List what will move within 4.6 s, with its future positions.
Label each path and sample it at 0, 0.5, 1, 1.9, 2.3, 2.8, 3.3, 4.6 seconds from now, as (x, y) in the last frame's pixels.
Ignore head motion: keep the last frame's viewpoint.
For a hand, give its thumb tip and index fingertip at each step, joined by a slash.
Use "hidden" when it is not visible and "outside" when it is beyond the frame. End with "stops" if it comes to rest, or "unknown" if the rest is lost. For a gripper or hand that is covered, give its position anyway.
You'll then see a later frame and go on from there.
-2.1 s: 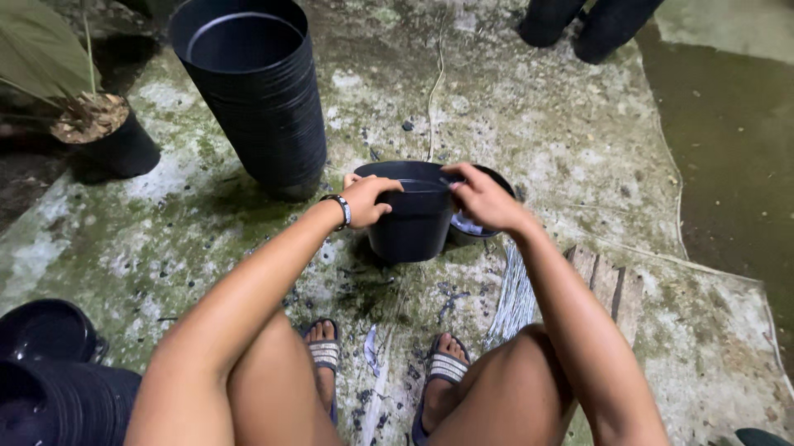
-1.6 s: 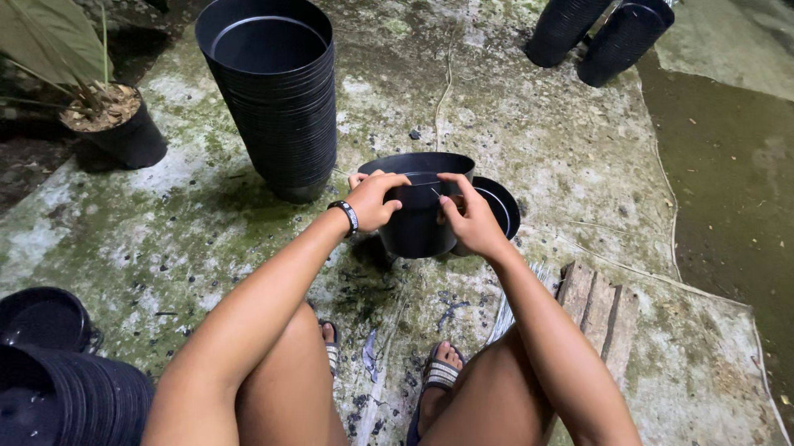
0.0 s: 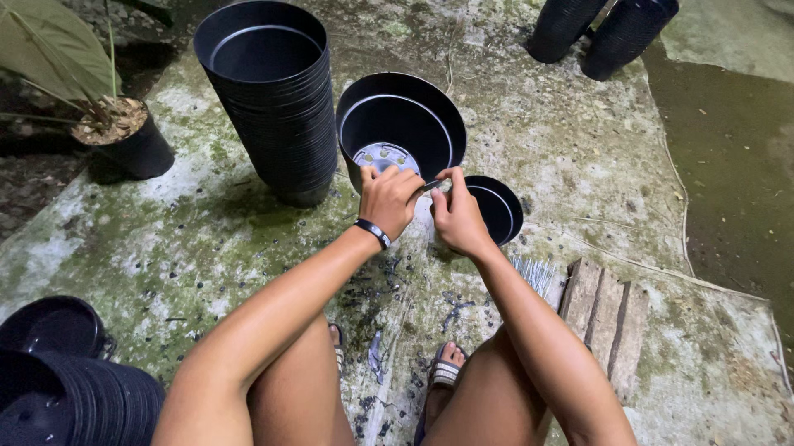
black plastic plant pot: (401, 131) (400, 109) (405, 96) (398, 134) (396, 157) (373, 152) (389, 126) (393, 164)
left hand: (421, 190)/(421, 189) (417, 187)/(424, 187) (418, 180)/(424, 184) (420, 190)/(416, 185) (418, 196)/(416, 184) (400, 219)/(402, 216) (413, 211)/(413, 210) (428, 194)/(425, 189)
right hand: (434, 192)/(440, 178) (436, 189)/(441, 175) (437, 182)/(444, 169) (434, 197)/(438, 171) (420, 201)/(423, 181) (414, 218)/(415, 202) (425, 210)/(430, 196) (441, 198)/(450, 188)

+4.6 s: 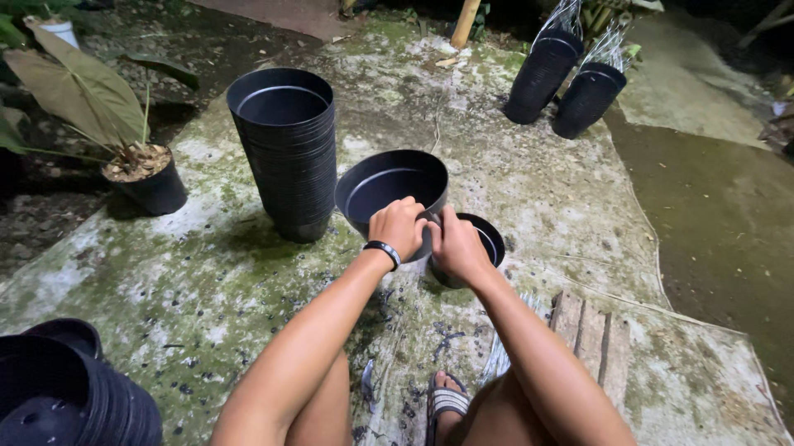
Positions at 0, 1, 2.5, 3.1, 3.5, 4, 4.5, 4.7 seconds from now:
black plastic plant pot: (392, 195) (396, 181) (414, 223) (418, 216) (428, 251) (443, 200) (439, 179) (445, 194)
small pointed awl tool: hidden (464, 222) (497, 230) (443, 239) (459, 235) (477, 220) stops
left hand: (423, 220)/(420, 215) (429, 225)/(424, 223) (407, 250)/(407, 251) (414, 240)/(412, 232) (450, 225)/(452, 208) outside/(457, 439) outside outside/(476, 431)
right hand: (434, 223)/(442, 216) (448, 217)/(454, 229) (480, 227)/(488, 220) (434, 242)/(436, 230) (448, 233)/(453, 222) (459, 216)/(472, 210) stops

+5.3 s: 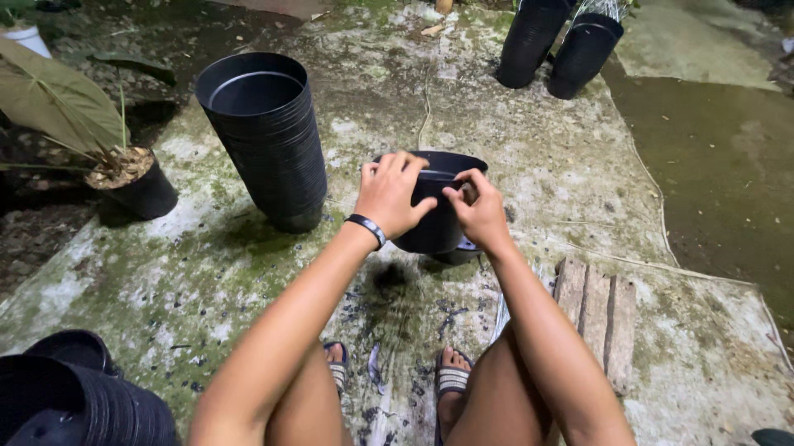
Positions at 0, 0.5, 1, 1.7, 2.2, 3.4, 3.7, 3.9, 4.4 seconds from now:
black plastic plant pot: (429, 201) (396, 185) (392, 193) (393, 188) (391, 188) (389, 184) (385, 172) (380, 171) (382, 137)
small pointed awl tool: (465, 193) (442, 199) (420, 204) (420, 202) (419, 202) (418, 200) (417, 199) (418, 197) hidden
left hand: (432, 199)/(425, 166) (403, 208)/(401, 191) (396, 209)/(395, 189) (397, 209)/(396, 192) (397, 208)/(395, 191) (396, 209)/(395, 191) (400, 203)/(398, 194) (404, 201)/(399, 200) (397, 197)/(404, 196)
right hand: (445, 189)/(456, 184) (438, 196)/(441, 169) (418, 206)/(416, 177) (417, 205)/(417, 179) (416, 205)/(416, 181) (414, 204)/(414, 183) (414, 202)/(417, 184) stops

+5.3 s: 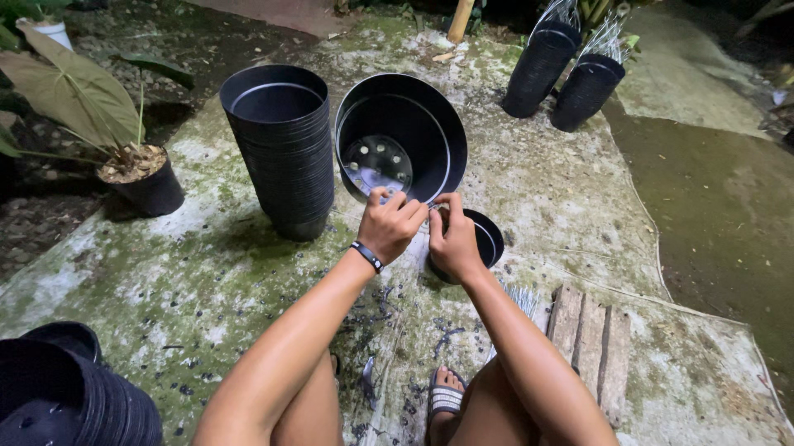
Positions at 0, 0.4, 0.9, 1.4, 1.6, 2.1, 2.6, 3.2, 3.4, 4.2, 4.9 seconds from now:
black plastic plant pot: (401, 141) (397, 140) (384, 184) (364, 186) (343, 179) (400, 176) (420, 176) (406, 150) (405, 150) (400, 213) (393, 208)
left hand: (419, 211)/(420, 212) (418, 213)/(419, 214) (412, 213)/(408, 213) (398, 201)/(393, 200) (381, 199)/(376, 199) (424, 225)/(422, 222) (374, 213)/(384, 213) (391, 210)/(398, 211) (388, 207)/(395, 209) (393, 231)/(398, 215) (395, 230)/(398, 217)
right hand: (433, 213)/(438, 202) (432, 210)/(436, 203) (426, 213)/(420, 217) (431, 218)/(426, 224) (440, 221)/(448, 208) (427, 229)/(434, 215) (465, 223)/(479, 192) (454, 219)/(470, 191) (450, 220)/(466, 193) (414, 232)/(416, 201) (415, 232)/(416, 201)

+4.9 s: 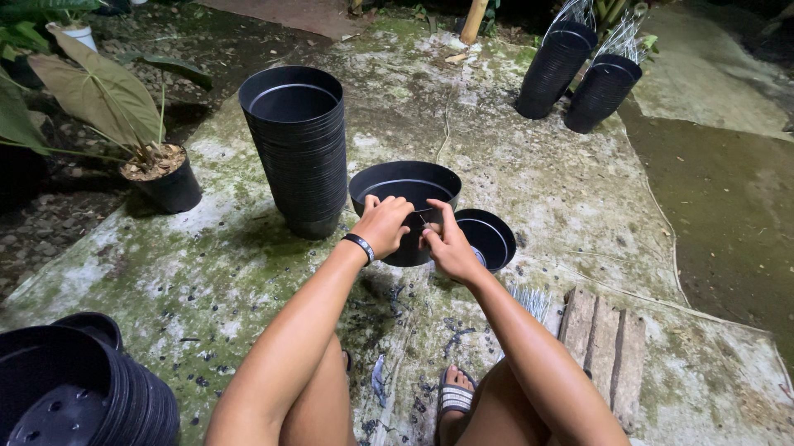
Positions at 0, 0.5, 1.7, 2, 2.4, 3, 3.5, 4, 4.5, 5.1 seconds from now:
black plastic plant pot: (404, 208) (404, 200) (418, 144) (415, 151) (413, 170) (408, 195) (408, 198) (407, 197) (405, 185) (407, 156)
small pointed awl tool: (429, 228) (431, 227) (437, 219) (436, 220) (437, 221) (434, 223) (432, 223) (433, 223) (433, 224) (437, 213)
left hand: (406, 230)/(409, 218) (405, 229)/(411, 216) (406, 207)/(417, 203) (402, 211)/(416, 204) (407, 216)/(415, 206) (407, 225)/(411, 212) (408, 225)/(411, 211) (408, 225)/(411, 212) (407, 224)/(414, 212) (420, 217)/(423, 213)
right hand: (426, 232)/(427, 202) (426, 233)/(429, 201) (430, 224)/(439, 194) (430, 224)/(438, 194) (429, 224)/(437, 193) (428, 228)/(433, 197) (428, 228)/(433, 198) (428, 228)/(432, 198) (425, 226)/(430, 203) (432, 214)/(440, 200)

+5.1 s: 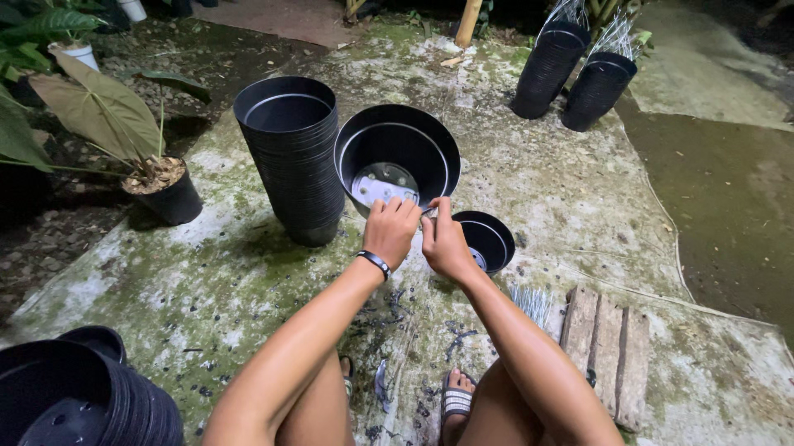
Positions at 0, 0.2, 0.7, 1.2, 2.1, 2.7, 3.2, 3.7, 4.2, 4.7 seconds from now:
black plastic plant pot: (397, 161) (396, 153) (395, 147) (391, 149) (393, 139) (386, 141) (380, 152) (417, 193) (476, 203) (475, 230)
small pointed awl tool: (429, 217) hidden hidden hidden (408, 228) (416, 220) (417, 218) (444, 246) (521, 263) (521, 257)
left hand: (412, 221)/(415, 217) (416, 219)/(416, 219) (418, 216)/(415, 217) (414, 215)/(413, 214) (389, 207)/(396, 204) (391, 209)/(399, 206) (391, 209)/(400, 205) (414, 242)/(425, 232) (468, 246)/(472, 244) (389, 164)/(387, 167)
right hand: (425, 218)/(432, 204) (424, 216)/(432, 203) (425, 214)/(433, 202) (424, 212)/(433, 196) (402, 234)/(411, 225) (406, 230)/(418, 229) (411, 229)/(419, 227) (445, 255)/(457, 254) (518, 270)/(536, 271) (517, 267)/(534, 268)

